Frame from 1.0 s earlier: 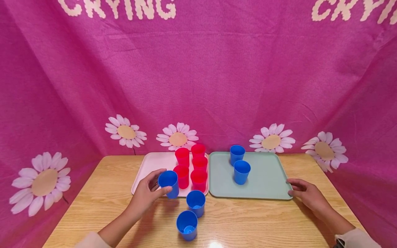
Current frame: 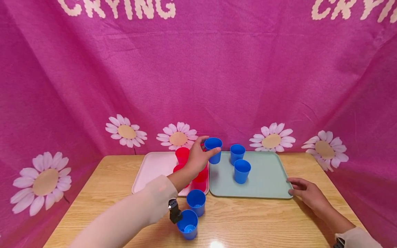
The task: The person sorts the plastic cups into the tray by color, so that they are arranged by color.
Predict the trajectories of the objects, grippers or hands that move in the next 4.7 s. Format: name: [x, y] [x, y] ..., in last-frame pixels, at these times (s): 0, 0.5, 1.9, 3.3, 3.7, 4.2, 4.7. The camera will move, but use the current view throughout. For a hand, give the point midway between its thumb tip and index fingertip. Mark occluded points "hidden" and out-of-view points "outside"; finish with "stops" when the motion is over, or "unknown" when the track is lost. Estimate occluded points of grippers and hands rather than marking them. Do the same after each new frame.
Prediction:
blue plastic cup: [213, 149] [221, 149] [221, 151] [220, 154] stops
left hand: [216, 141] [223, 140] [222, 146] [225, 138] [226, 144] [211, 161] [199, 189]

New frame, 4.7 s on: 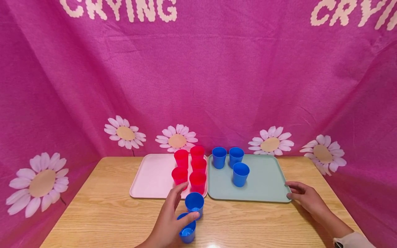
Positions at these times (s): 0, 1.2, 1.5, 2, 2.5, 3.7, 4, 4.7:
blue plastic cup: [187, 229] [185, 227] [188, 229] [206, 228] [220, 195] [222, 168] stops
left hand: [198, 191] [192, 217] [194, 218] [211, 213] [224, 184] [223, 159] stops

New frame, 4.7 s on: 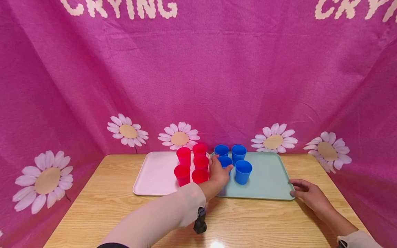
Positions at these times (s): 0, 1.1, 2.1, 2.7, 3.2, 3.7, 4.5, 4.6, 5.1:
blue plastic cup: [197, 206] [197, 206] [197, 206] [196, 204] [196, 204] [201, 203] [224, 190] [225, 187] [227, 183]
left hand: [226, 158] [225, 152] [199, 187] [199, 194] [201, 194] [205, 192] [225, 179] [226, 176] [228, 172]

